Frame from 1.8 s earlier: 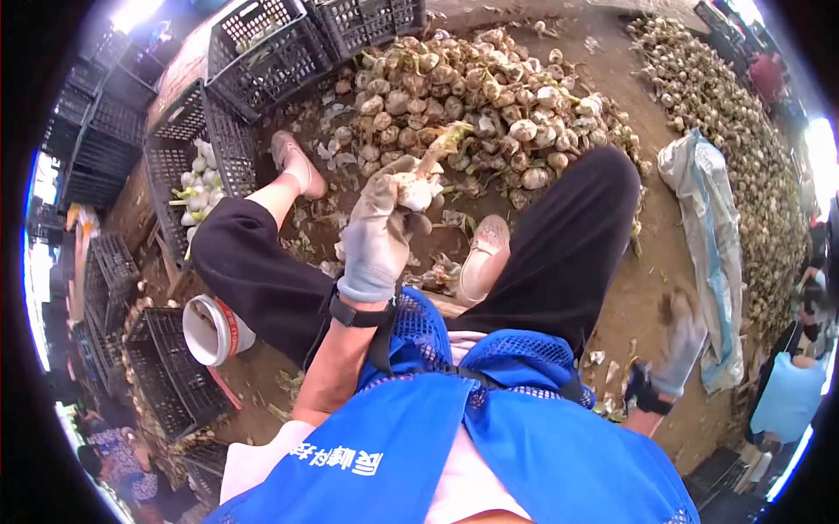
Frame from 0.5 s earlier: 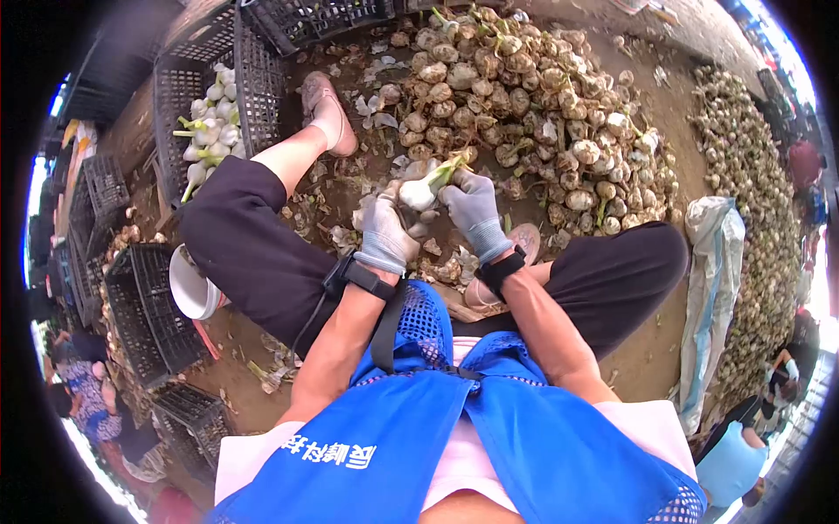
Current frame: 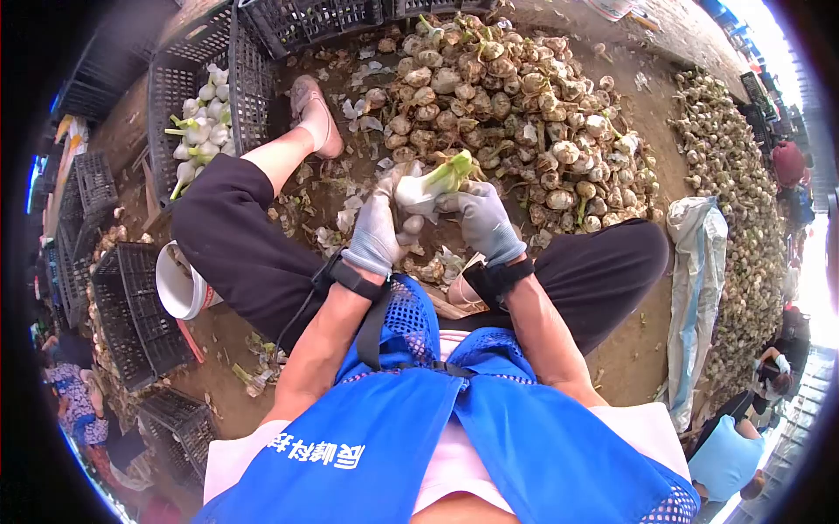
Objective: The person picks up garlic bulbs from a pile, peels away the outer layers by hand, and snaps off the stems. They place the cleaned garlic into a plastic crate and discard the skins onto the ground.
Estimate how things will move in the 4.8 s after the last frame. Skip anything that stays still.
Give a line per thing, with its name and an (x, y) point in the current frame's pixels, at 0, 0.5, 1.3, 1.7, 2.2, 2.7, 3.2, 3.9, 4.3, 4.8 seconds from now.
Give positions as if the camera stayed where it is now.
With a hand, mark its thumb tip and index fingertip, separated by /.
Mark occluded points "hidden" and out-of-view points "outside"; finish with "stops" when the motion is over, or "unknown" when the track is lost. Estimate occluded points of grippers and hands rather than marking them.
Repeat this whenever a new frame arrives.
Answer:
garlic bulb with thick green stem: (416, 193) (428, 203) (401, 190) (413, 192) (403, 185) (412, 185) (357, 17) hidden hidden hidden
garlic bulb with thin stem: hidden hidden hidden hidden hidden hidden hidden (441, 106) (424, 165) (435, 172)
left hand: (396, 170)/(423, 173) (435, 185)/(436, 185) (390, 169)/(407, 161) (405, 172)/(413, 167) (387, 168)/(399, 162) (404, 174)/(416, 168) (379, 177)/(387, 179) (389, 161)/(399, 158) (426, 168)/(425, 148) (431, 173)/(438, 154)
right hand: (444, 204)/(433, 193) (453, 216)/(441, 206) (434, 187)/(438, 180) (444, 196)/(436, 184) (440, 209)/(436, 197) (437, 198)/(433, 175) (375, 59)/(370, 48) (452, 93)/(452, 97) (449, 159)/(442, 157) (469, 177)/(461, 164)

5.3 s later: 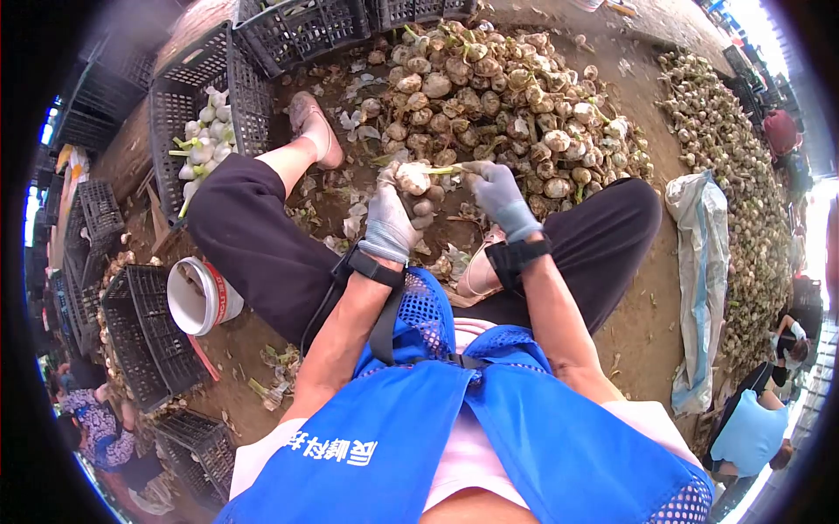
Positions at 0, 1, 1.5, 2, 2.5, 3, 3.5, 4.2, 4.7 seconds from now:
garlic bulb with thin stem: (414, 177) (426, 185) (424, 185) (423, 185) (424, 188) (423, 188) (422, 182) (425, 182) (432, 182)
left hand: (393, 162)/(421, 165) (407, 161)/(430, 183) (417, 165)/(429, 175) (402, 160)/(435, 183) (403, 159)/(431, 186) (402, 158)/(427, 172) (408, 164)/(427, 168) (410, 167)/(424, 167) (423, 168)/(434, 168)
right hand: (463, 175)/(457, 167) (448, 173)/(438, 173) (443, 174)/(438, 173) (452, 178)/(442, 175) (455, 176)/(446, 175) (462, 193)/(459, 186) (445, 174)/(440, 175) (452, 178)/(445, 176) (449, 173)/(448, 163)

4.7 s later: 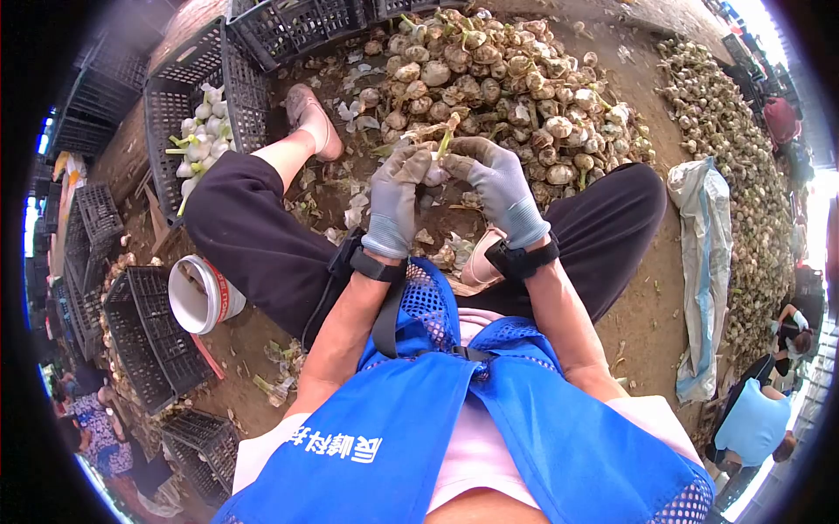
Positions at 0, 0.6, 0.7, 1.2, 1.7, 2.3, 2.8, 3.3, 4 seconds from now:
left hand: (424, 155)/(436, 155) (425, 155)/(436, 154) (435, 155)/(447, 157) (404, 149)/(435, 161) (413, 148)/(431, 148) (425, 151)/(436, 143) (414, 145)/(444, 148) (397, 146)/(433, 148) (407, 155)/(431, 154)
right hand: (452, 160)/(450, 150) (462, 166)/(453, 161) (458, 166)/(452, 160) (463, 157)/(453, 148) (454, 157)/(448, 152) (452, 169)/(450, 154) (466, 168)/(458, 148) (460, 161)/(452, 159) (453, 177)/(449, 161)

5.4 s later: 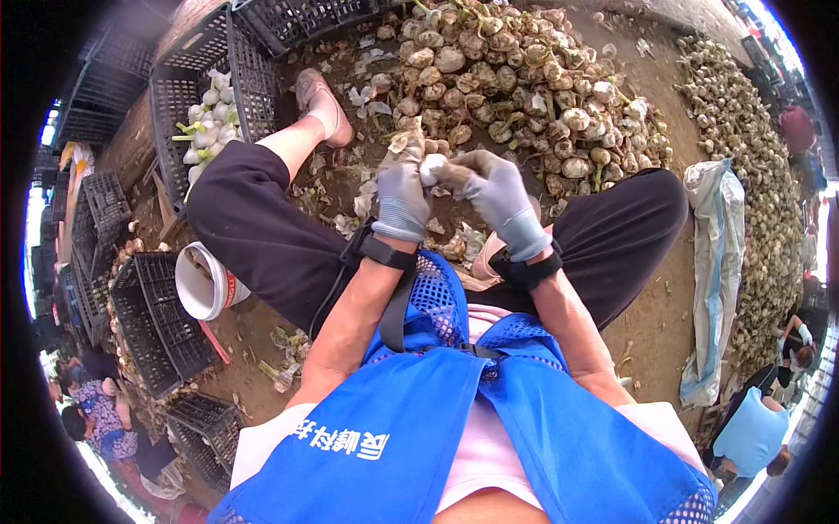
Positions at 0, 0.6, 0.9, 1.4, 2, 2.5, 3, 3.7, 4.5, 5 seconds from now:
garlic bulb with thin stem: (433, 169) (431, 174) (430, 175) (427, 174) (421, 168) (423, 163) (432, 168) (417, 161) (426, 183) (417, 170)
left hand: (417, 141)/(435, 146) (419, 138)/(436, 141) (425, 148)/(441, 149) (412, 138)/(432, 147) (399, 130)/(420, 140) (414, 140)/(426, 134) (412, 129)/(429, 136) (388, 125)/(409, 133) (428, 160)/(433, 167) (411, 157)/(413, 149)
right hand: (445, 167)/(451, 172) (448, 170)/(446, 177) (463, 168)/(453, 173) (460, 170)/(452, 173) (465, 179)/(455, 169) (448, 167)/(444, 156) (456, 158)/(446, 165) (446, 206)/(444, 195) (448, 154)/(443, 149) (422, 184)/(422, 149)

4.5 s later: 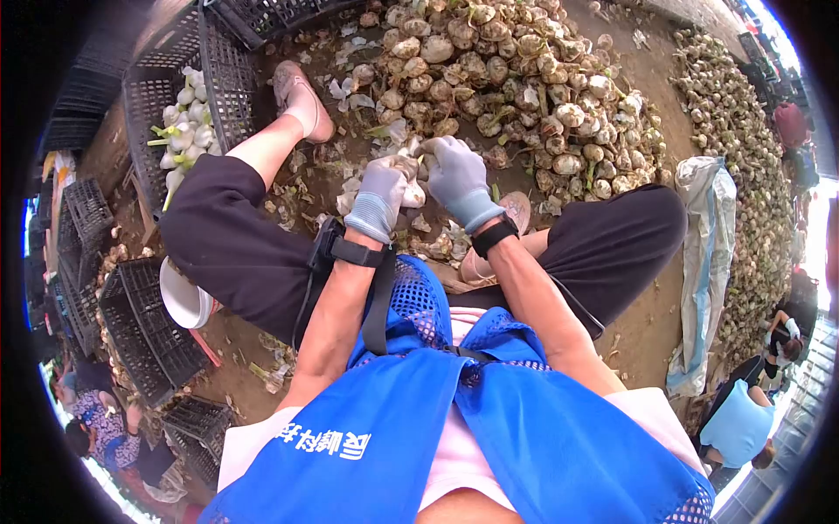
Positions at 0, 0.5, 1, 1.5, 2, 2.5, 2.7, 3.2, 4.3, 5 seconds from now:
garlic bulb with thin stem: (410, 187) (401, 173) outside hidden hidden hidden hidden hidden hidden hidden
garlic bulb with long stem: hidden hidden hidden hidden (435, 151) (439, 156) (434, 159) (433, 206) (436, 178) (427, 178)
left hand: (413, 163)/(418, 170) (395, 160)/(397, 151) (383, 166)/(384, 166) (396, 163)/(405, 160) (429, 143)/(442, 131) (427, 143)/(433, 143) (431, 146)/(436, 145) (454, 166)/(467, 164) (421, 147)/(433, 144) (438, 173)/(425, 153)
right hand: (434, 156)/(429, 150) (407, 189)/(406, 151) outside (457, 90)/(457, 84) (463, 134)/(455, 133) (475, 143)/(461, 138) (467, 142)/(453, 141) (475, 154)/(455, 145) (459, 162)/(452, 157) (457, 160)/(446, 156)

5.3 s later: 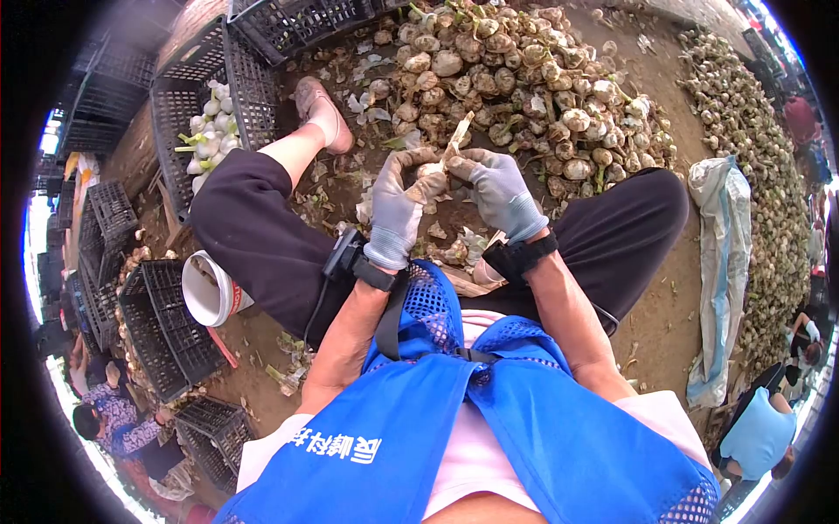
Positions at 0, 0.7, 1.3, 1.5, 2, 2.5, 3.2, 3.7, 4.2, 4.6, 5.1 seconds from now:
garlic bulb with long stem: (431, 177) (427, 174) (444, 171) (433, 179) (450, 186) (431, 187) (439, 179) (458, 192) (441, 181) (429, 173) (438, 177)
left hand: (442, 174)/(429, 156) (407, 161)/(417, 150) (450, 172)/(453, 156) (408, 162)/(418, 152) (410, 154)/(420, 149) (415, 164)/(447, 179) (419, 165)/(438, 165) (447, 171)/(471, 168) (436, 163)/(457, 156) (422, 156)/(434, 151) (429, 161)/(431, 152)
right hand: (453, 159)/(446, 160) (455, 172)/(447, 167) (458, 171)/(453, 156) (451, 178)/(444, 170) (464, 191)/(453, 184) (471, 190)/(461, 185) (474, 188)/(463, 163) (476, 185)/(455, 150) (571, 143)/(558, 107) (459, 179)/(462, 167) (457, 169)/(458, 173)

